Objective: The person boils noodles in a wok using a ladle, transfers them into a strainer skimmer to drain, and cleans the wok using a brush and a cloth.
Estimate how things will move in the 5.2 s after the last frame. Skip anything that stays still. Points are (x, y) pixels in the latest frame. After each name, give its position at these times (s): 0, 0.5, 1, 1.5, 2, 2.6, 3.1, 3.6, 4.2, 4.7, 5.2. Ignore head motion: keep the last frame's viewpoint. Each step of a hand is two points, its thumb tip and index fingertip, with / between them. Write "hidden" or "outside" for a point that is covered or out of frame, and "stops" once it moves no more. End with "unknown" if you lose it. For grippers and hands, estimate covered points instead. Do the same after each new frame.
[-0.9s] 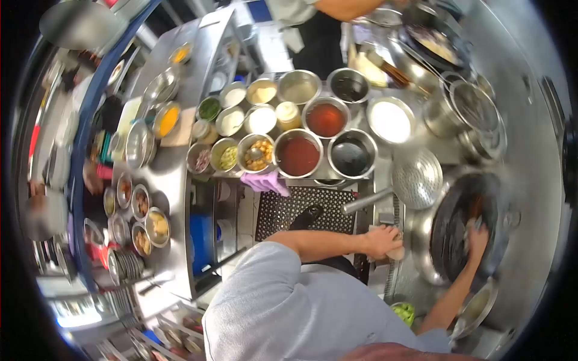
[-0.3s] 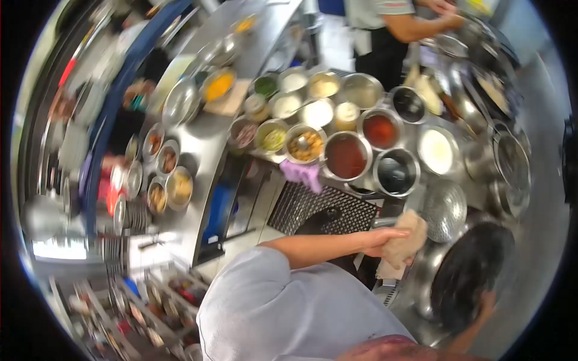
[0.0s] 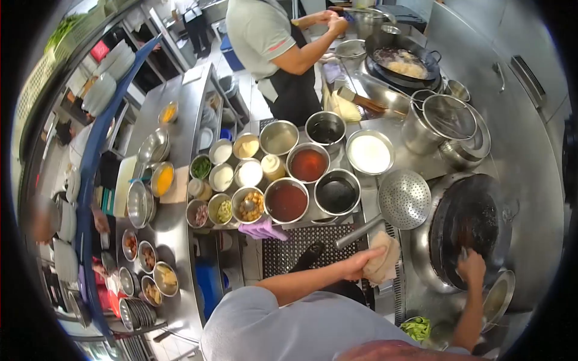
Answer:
beige cloth: (383, 257) (434, 250) (437, 241) (434, 229) (451, 199) (477, 244) (442, 214) (437, 227) (384, 271) stops
bamboo wok brush with wrapped handle: (465, 245) (456, 251) (475, 229) (465, 227) (448, 300) (421, 297) (417, 303) hidden hidden (408, 309) (408, 309)
large black wok: (471, 231) (472, 229) (471, 229) (468, 229) (467, 227) (491, 250) (469, 235) (481, 246) (468, 231) stops
long steel ladle with wooden grip: hidden (447, 360) (447, 360) (447, 360) (447, 360) (447, 360) (447, 360) (447, 360) (448, 355) (450, 350) (490, 327)
left hand: (384, 246)/(393, 254) (447, 242)/(435, 247) (450, 253)/(435, 242) (441, 251)/(441, 244) (455, 227)/(458, 211) (467, 274)/(490, 251) (439, 244)/(445, 225) (443, 246)/(440, 253) (383, 273)/(399, 270) (374, 287)/(397, 278) (365, 303)/(367, 303)
right hand: (467, 255)/(474, 250) (459, 257)/(463, 251) (477, 237)/(481, 231) (469, 245)/(469, 240) (440, 314)/(445, 316) (430, 318)/(426, 312) (406, 317)/(413, 322) (460, 262)/(470, 254) unknown

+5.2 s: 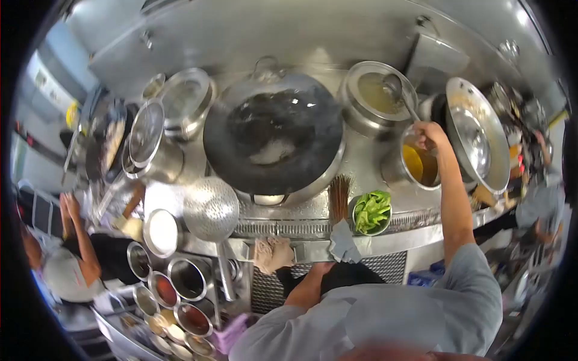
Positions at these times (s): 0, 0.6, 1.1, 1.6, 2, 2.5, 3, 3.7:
large black wok: (273, 133) (273, 133) (273, 133) (273, 133) (273, 133) (273, 133) (270, 134) (245, 198)
long steel ladle with wooden grip: (409, 108) (395, 98) (315, 166) (288, 187) stops
purple long-nosed lighter: hidden hidden hidden hidden hidden (218, 334) (401, 122) (313, 109)
left hand: (326, 254)/(329, 250) (324, 244)/(328, 242) (287, 305)/(291, 307) unknown
right hand: (419, 124)/(417, 128) (434, 129)/(417, 128) (345, 200)/(340, 193) (242, 324)/(225, 314) outside (255, 329)/(236, 311) (413, 141)/(410, 127) (304, 125)/(302, 124)

